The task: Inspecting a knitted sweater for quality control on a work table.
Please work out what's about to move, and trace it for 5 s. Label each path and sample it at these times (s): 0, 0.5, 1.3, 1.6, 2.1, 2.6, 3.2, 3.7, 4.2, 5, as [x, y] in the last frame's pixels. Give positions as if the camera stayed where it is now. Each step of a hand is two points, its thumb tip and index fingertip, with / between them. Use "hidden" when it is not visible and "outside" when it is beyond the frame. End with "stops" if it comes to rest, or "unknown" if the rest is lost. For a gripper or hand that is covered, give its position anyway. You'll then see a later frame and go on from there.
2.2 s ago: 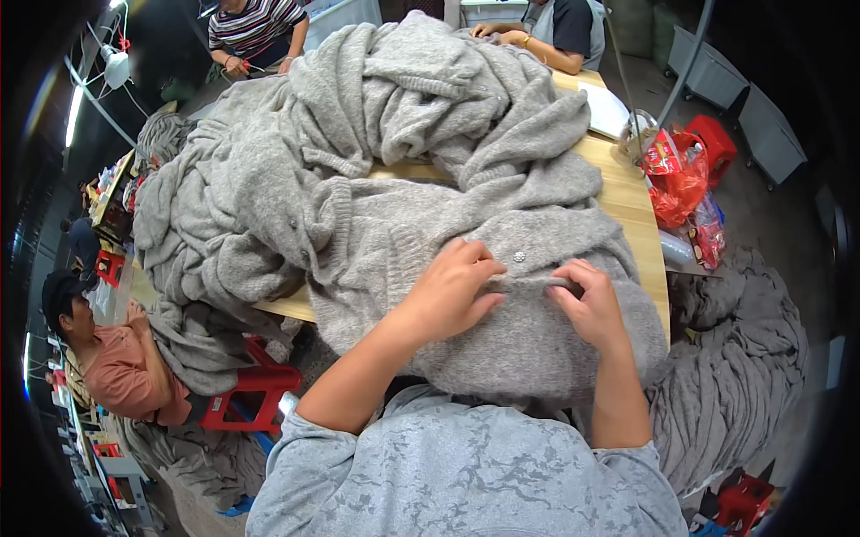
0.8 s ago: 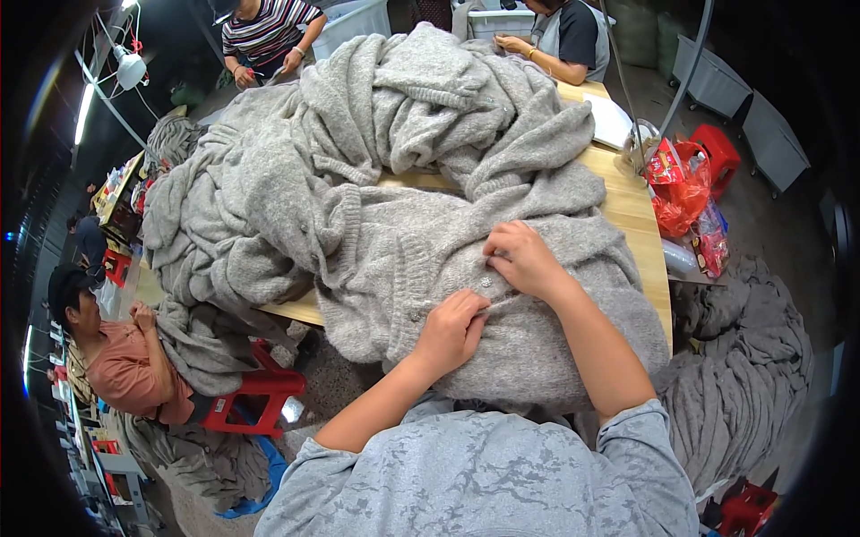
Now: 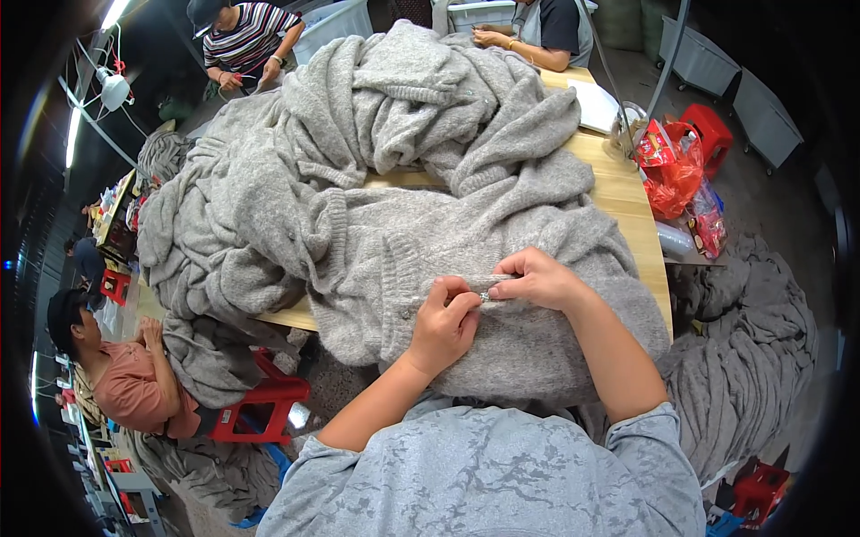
gray knitted cardigan with buttons: [517, 302] [517, 300] [510, 296] [513, 294] [509, 290] [512, 296] [512, 296] [524, 297] [509, 306] [501, 295]
left hand: [469, 310]/[477, 301] [476, 305]/[478, 289] [484, 320]/[478, 307] [485, 318]/[483, 305] [485, 308]/[486, 301] [479, 312]/[482, 308] [491, 305]/[489, 297] [488, 298]/[486, 281] [544, 300]/[542, 290] [552, 312]/[547, 303]
right hand: [491, 293]/[495, 295] [498, 296]/[495, 298] [499, 319]/[499, 304] [503, 321]/[500, 308] [508, 310]/[505, 297] [505, 309]/[496, 304] [502, 303]/[500, 301] [573, 295]/[576, 282] [555, 299]/[559, 295] [576, 262]/[572, 241]

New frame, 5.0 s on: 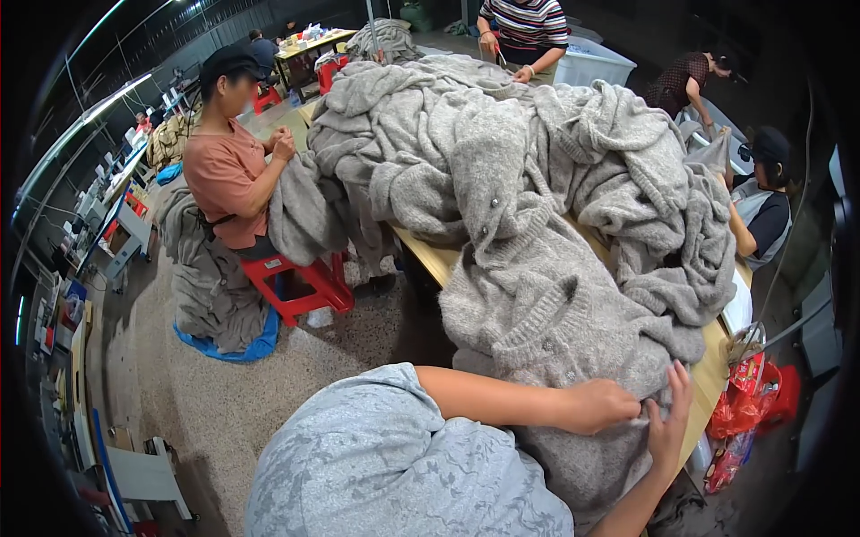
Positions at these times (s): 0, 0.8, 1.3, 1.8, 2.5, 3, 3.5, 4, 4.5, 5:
gray knitted cardigan with buttons: [598, 383] [601, 405] [616, 404] [609, 401] [606, 402] [605, 404] [604, 408] [616, 414] [715, 511] hidden
left hand: [619, 423]/[622, 414] [588, 397]/[599, 398] [605, 393]/[622, 394] [599, 394]/[612, 390] [609, 396]/[608, 395] [615, 399]/[623, 389] [601, 407]/[618, 383] [469, 358]/[506, 372] [567, 327]/[577, 317] [559, 322]/[569, 311]
right hand: [658, 404]/[668, 387] [618, 399]/[620, 394] [631, 396]/[627, 395] [619, 409]/[625, 403] [618, 416]/[616, 412] [614, 411]/[612, 412] [598, 426]/[615, 416] [526, 448]/[600, 389] unknown

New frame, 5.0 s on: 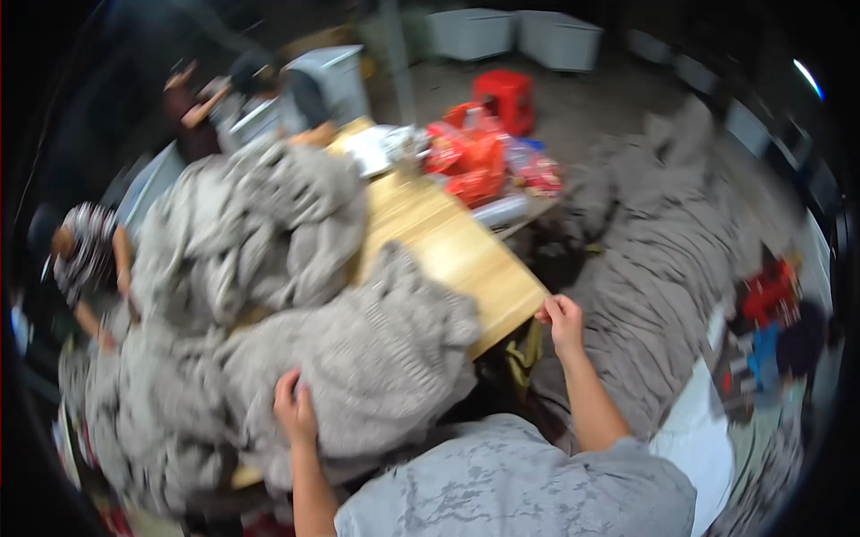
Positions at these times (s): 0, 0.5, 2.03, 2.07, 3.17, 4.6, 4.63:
gray knitted cardigan with buttons: [363, 362] [344, 378] [403, 71] [366, 98] [334, 386] [368, 376] [366, 376]
left hand: [303, 388]/[297, 373] [279, 419]/[268, 409] unknown
right hand: [548, 295]/[545, 307] [418, 373]/[398, 328] [532, 6]/outside [506, 20]/[477, 10] [479, 364]/[466, 356] [319, 375]/[324, 375] [312, 357]/[315, 358]

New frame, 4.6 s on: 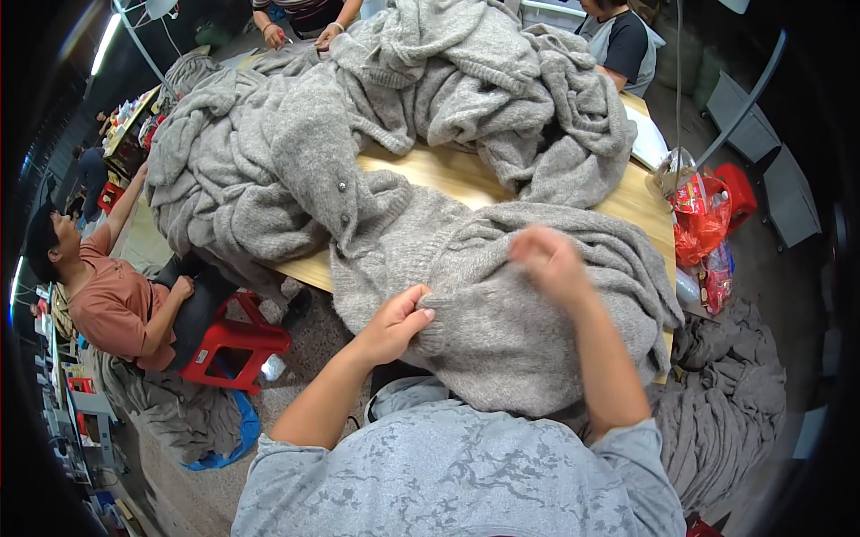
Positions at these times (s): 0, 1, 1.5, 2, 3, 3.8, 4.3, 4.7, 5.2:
gray knitted cardigan with buttons: [537, 309] [553, 306] [555, 314] [550, 313] [547, 311] [550, 312] [569, 309] [561, 314] [562, 302]
left hand: [436, 314]/[440, 306] [437, 348]/[450, 334] [447, 356]/[462, 345] [448, 320]/[458, 306] [450, 315]/[456, 304] [460, 312]/[458, 294] [445, 303]/[450, 294] [438, 300]/[437, 289] [453, 302]/[456, 287]
right hand: [516, 250]/[514, 253] [594, 371]/[583, 365] [493, 277]/[488, 272] [468, 290]/[470, 289] [470, 299]/[474, 294] [479, 300]/[480, 295] [695, 276]/[693, 275] [662, 319]/[665, 308] [660, 320]/[662, 318]

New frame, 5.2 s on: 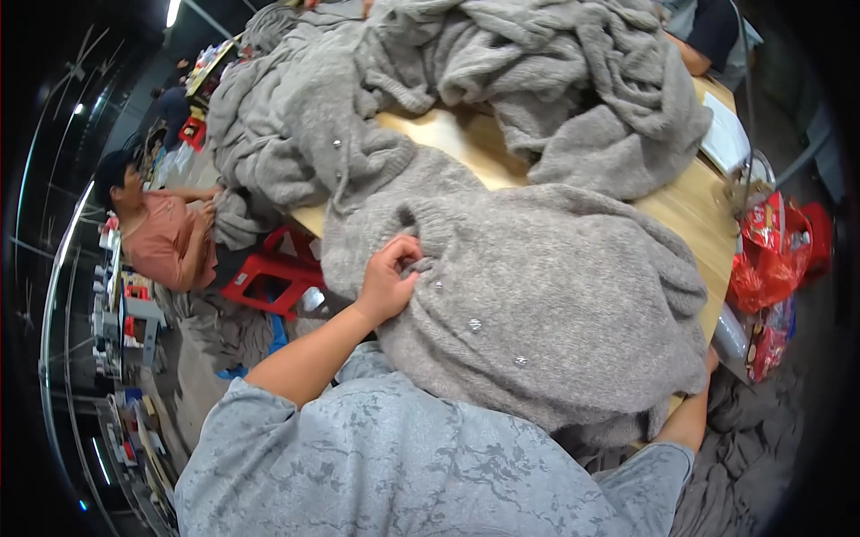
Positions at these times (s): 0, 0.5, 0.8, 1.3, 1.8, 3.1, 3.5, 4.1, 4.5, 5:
gray knitted cardigan with buttons: [544, 302] [528, 308] [489, 316] [473, 324] [473, 323] [486, 324] [486, 321] [493, 327] [494, 329] [508, 320]
small black thread snips: hidden [746, 345] [582, 264] [429, 283] [427, 287] [419, 288] [414, 289] [425, 289] [422, 289] [650, 352]
left hand: [416, 274]/[418, 260] [403, 285]/[398, 275] [389, 298]/[382, 289] [396, 305]/[382, 300] [398, 306]/[383, 301] [397, 309]/[383, 305] [401, 311]/[386, 306] [402, 312]/[388, 306] [404, 313]/[386, 305] [395, 306]/[379, 303]
right hand: [695, 348]/[698, 345] [748, 345]/[761, 335] [584, 296]/[574, 251] [433, 298]/[438, 275] [434, 297]/[436, 280] [432, 303]/[428, 280] [434, 299]/[429, 280] [442, 304]/[437, 282] [439, 304]/[435, 281] [648, 246]/[639, 239]

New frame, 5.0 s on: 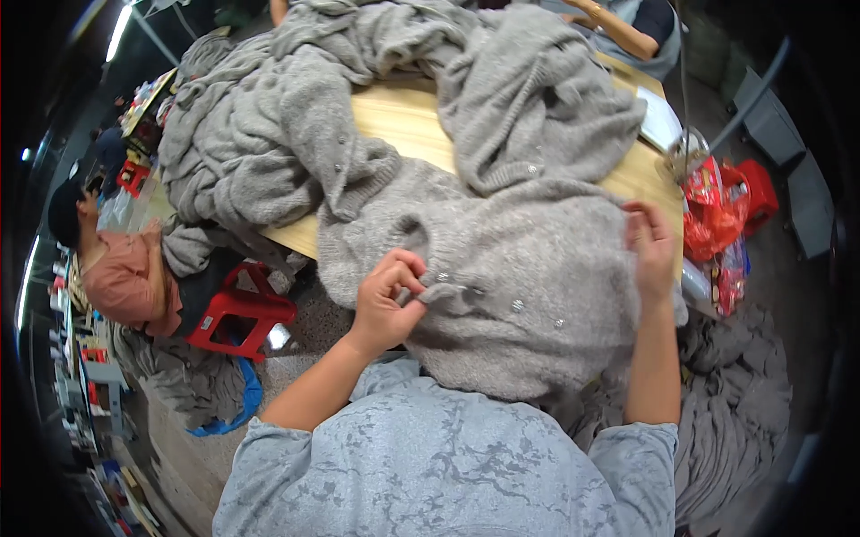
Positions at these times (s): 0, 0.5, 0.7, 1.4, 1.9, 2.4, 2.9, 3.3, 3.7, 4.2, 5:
small black thread snips: [638, 310] [686, 322] [676, 328] hidden hidden hidden hidden hidden hidden hidden hidden
left hand: [428, 297]/[415, 295] [411, 275]/[405, 266] [410, 273]/[399, 264] [398, 276]/[391, 265] [415, 285]/[418, 274] [430, 278]/[436, 264] [437, 281]/[441, 261] [444, 279]/[448, 262] [443, 274]/[447, 259] [434, 277]/[440, 264] [439, 276]/[443, 267]
right hand: [634, 210]/[625, 207] [679, 316]/[678, 316] [681, 318]/[679, 319] [673, 295]/[672, 292] [521, 270]/[517, 256] [464, 245]/[471, 246] [463, 252]/[464, 247] [464, 251]/[468, 247] [467, 253]/[470, 250] [461, 254]/[459, 254] [464, 241]/[459, 249]

